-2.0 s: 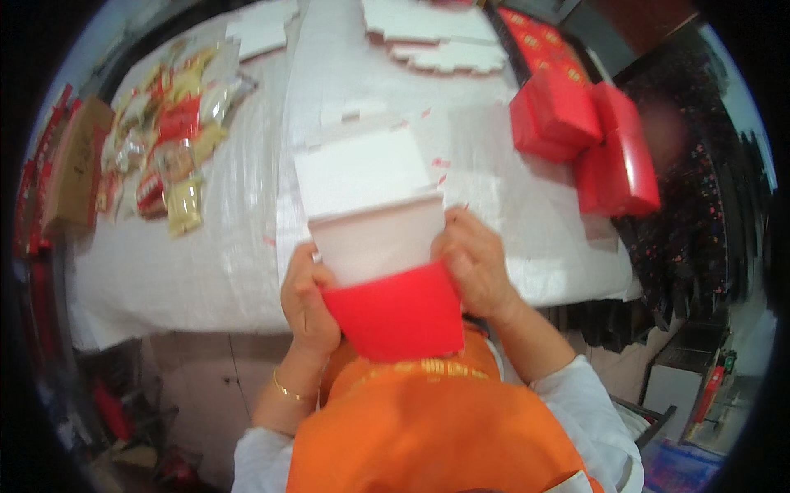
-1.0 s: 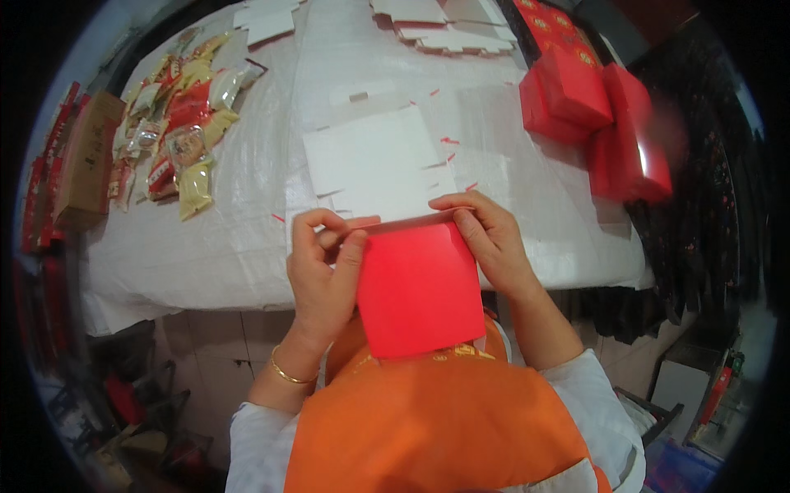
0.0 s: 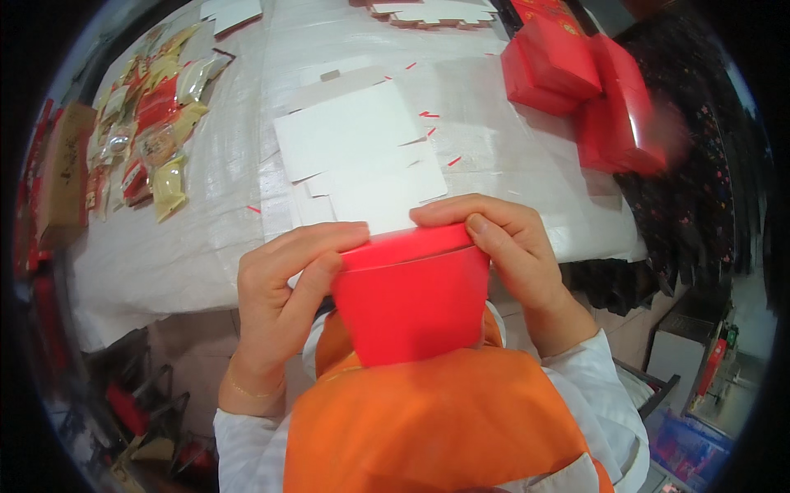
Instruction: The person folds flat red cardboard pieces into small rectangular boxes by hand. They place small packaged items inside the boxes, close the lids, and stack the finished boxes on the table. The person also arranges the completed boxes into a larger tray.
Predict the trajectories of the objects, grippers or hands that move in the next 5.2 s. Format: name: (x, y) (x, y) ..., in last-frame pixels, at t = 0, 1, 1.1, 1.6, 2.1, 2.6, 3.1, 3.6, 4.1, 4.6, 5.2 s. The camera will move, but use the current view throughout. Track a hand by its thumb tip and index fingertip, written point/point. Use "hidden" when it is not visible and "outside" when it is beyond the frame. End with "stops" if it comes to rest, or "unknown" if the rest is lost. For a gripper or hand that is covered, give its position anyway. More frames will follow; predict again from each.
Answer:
red cardboard box: (412, 296) (426, 286) (424, 289) (439, 127) (378, 239) (380, 263) (385, 283) (383, 274) (277, 280) (258, 263) (373, 267)
yellow snack packet: (169, 187) (169, 187) (169, 187) (169, 187) (169, 187) (169, 187) (169, 187) (169, 187) (169, 187) (190, 138) (311, 226)
left hand: (332, 251)/(355, 236) (387, 282)/(380, 209) (390, 293)/(379, 211) (356, 232)/(323, 182) (366, 248)/(300, 199) (355, 289)/(315, 226) (315, 288)/(343, 276) (336, 271)/(339, 244) (247, 298)/(233, 285) (228, 277)/(219, 271) (350, 266)/(318, 234)
right hand: (470, 219)/(428, 223) (467, 244)/(438, 222) (469, 254)/(439, 225) (484, 144)/(469, 122) (438, 217)/(433, 161) (432, 221)/(416, 198) (443, 234)/(436, 243) (434, 214)/(426, 225) (201, 192)/(171, 186) (200, 146)/(189, 141) (356, 204)/(319, 199)

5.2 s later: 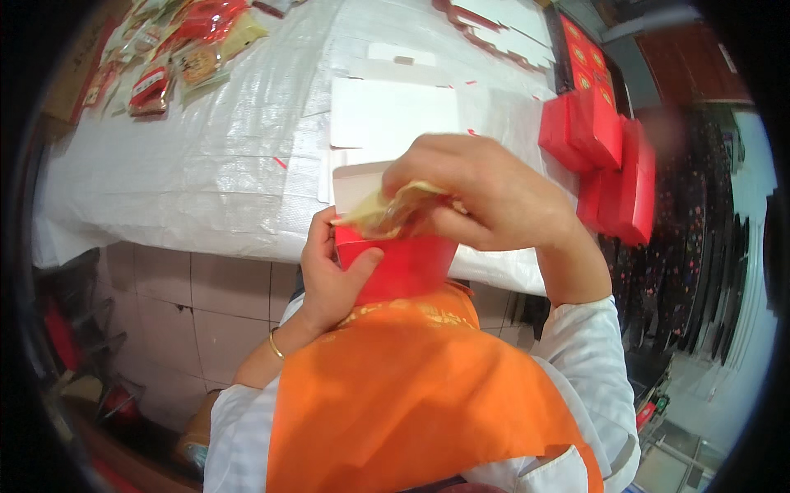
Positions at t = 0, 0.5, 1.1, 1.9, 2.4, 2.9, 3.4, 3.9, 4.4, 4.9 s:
red cardboard box: (397, 259) (412, 271) (422, 280) (425, 292) (423, 292) (424, 294) (424, 292) (422, 292) (416, 281) (410, 270)
yellow snack packet: (393, 210) (418, 246) (430, 254) hidden hidden hidden hidden hidden hidden hidden
left hand: (376, 251)/(351, 210) (381, 267)/(366, 223) (378, 254)/(377, 239) (379, 268)/(401, 241) (371, 267)/(400, 251) (369, 287)/(395, 255) (375, 267)/(400, 254) (390, 295)/(402, 268) (391, 253)/(395, 239) (382, 249)/(381, 213)
right hand: (435, 203)/(404, 186) (483, 235)/(483, 213) (466, 247)/(471, 213) (478, 270)/(457, 248) (471, 268)/(450, 254) (461, 264)/(442, 249) (470, 277)/(440, 263) (458, 294)/(438, 276) (445, 256)/(440, 249) (452, 254)/(454, 214)

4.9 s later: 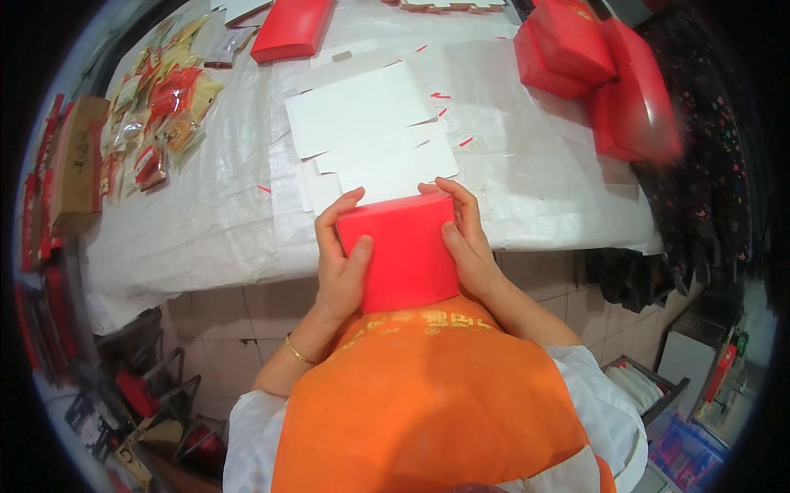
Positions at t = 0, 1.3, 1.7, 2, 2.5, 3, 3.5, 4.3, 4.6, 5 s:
red cardboard box: (402, 253) (552, 128) (558, 123) stops
red and white folding box blank: (370, 136) (370, 136) (370, 136) (371, 148) (375, 148) (399, 134) (401, 138) (390, 146) stops
left hand: (368, 238)/(358, 204) (359, 222)/(354, 190) (310, 187)/(305, 165) (307, 174)/(298, 152) (316, 158)/(311, 136) (308, 153)/(307, 139) (309, 152)/(311, 136) (323, 133)/(323, 111) (382, 145)/(373, 112) (384, 152)/(374, 115)
right hand: (442, 225)/(438, 182) (577, 128)/(577, 119) (504, 137)/(498, 126) (434, 128)/(426, 118) (430, 131)/(422, 121) (344, 146)/(340, 105) (351, 144)/(349, 104) (349, 114)/(349, 96) (388, 70)/(374, 48) (393, 74)/(376, 53)

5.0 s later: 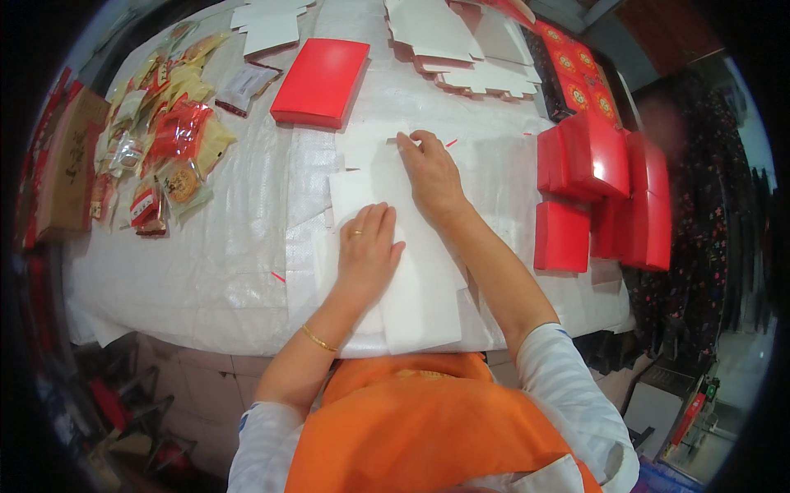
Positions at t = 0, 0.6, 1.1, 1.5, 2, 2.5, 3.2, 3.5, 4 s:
red and white folding box blank: (405, 240) (405, 240) (405, 240) (421, 237) (438, 248) (427, 331) (419, 345) (407, 349) (405, 346)
left hand: (397, 246)/(394, 210) (399, 249)/(394, 212) (397, 248)/(394, 212) (367, 266)/(381, 241) (356, 324)/(388, 317) (402, 370)/(404, 339) (401, 361)/(397, 339) (400, 365)/(398, 350) (392, 354)/(397, 355)
right hand: (417, 162)/(404, 136) (419, 162)/(407, 136) (409, 154)/(403, 146) (435, 123)/(434, 116) (476, 125)/(479, 124) (443, 256)/(429, 244) (443, 331)/(442, 294) (443, 368)/(445, 352) (445, 347)/(447, 340)

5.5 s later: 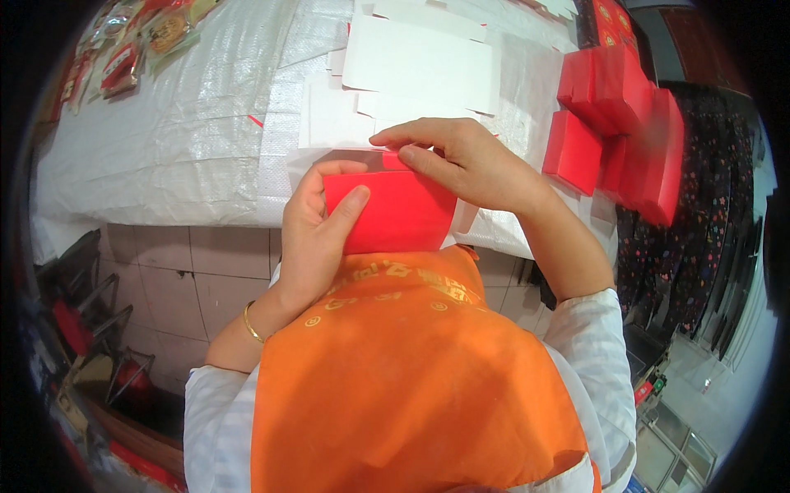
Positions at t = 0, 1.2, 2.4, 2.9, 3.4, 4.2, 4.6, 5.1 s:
red and white folding box blank: (389, 207) (388, 212) (394, 207) (393, 208) (393, 207) (417, 181) (425, 169) (425, 172)
left hand: (365, 189)/(363, 170) (360, 198)/(361, 171) (356, 191)/(374, 189) (352, 187)/(375, 180) (350, 187)/(374, 182) (402, 148)/(412, 145) (340, 86)/(354, 40) (373, 123)/(367, 86)
right hand: (408, 151)/(384, 145) (412, 185)/(380, 164) (426, 184)/(389, 156) (431, 181)/(394, 162) (431, 181)/(390, 165) (453, 186)/(406, 114) (469, 136)/(465, 54) (473, 148)/(487, 89)

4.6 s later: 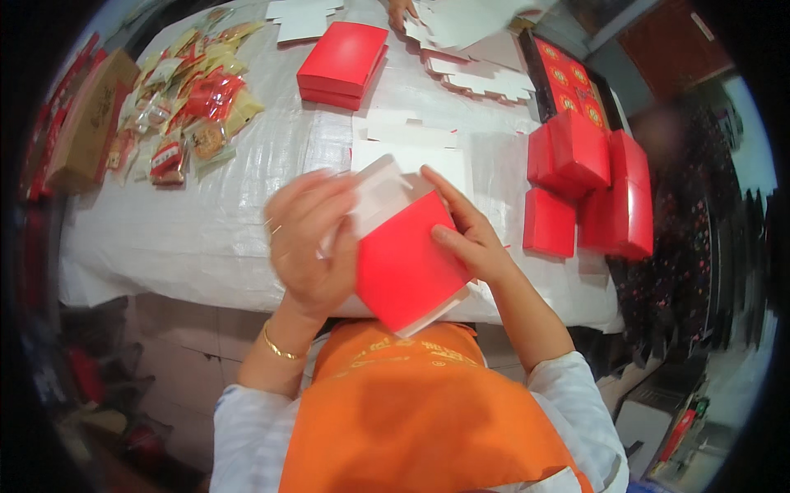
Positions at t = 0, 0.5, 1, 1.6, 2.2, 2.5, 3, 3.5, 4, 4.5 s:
red and white folding box blank: (407, 261) (410, 264) (421, 294) (422, 314) (425, 323) (423, 327) (423, 327) (425, 325) (412, 198) (369, 271)
left hand: (340, 214)/(344, 185) (369, 232)/(363, 204) (365, 233)/(369, 256) (368, 242)/(386, 256) (380, 265)/(394, 258) (374, 269)/(390, 267) (376, 275)/(397, 268) (388, 280)/(404, 274) (387, 267)/(367, 223) (341, 272)/(298, 226)
right hand: (433, 232)/(424, 171) (443, 240)/(448, 192) (463, 244)/(453, 242) (465, 256)/(461, 236) (479, 263)/(459, 262) (476, 269)/(457, 267) (477, 280)/(449, 273) (464, 293)/(445, 275) (450, 228)/(453, 200) (408, 233)/(401, 212)

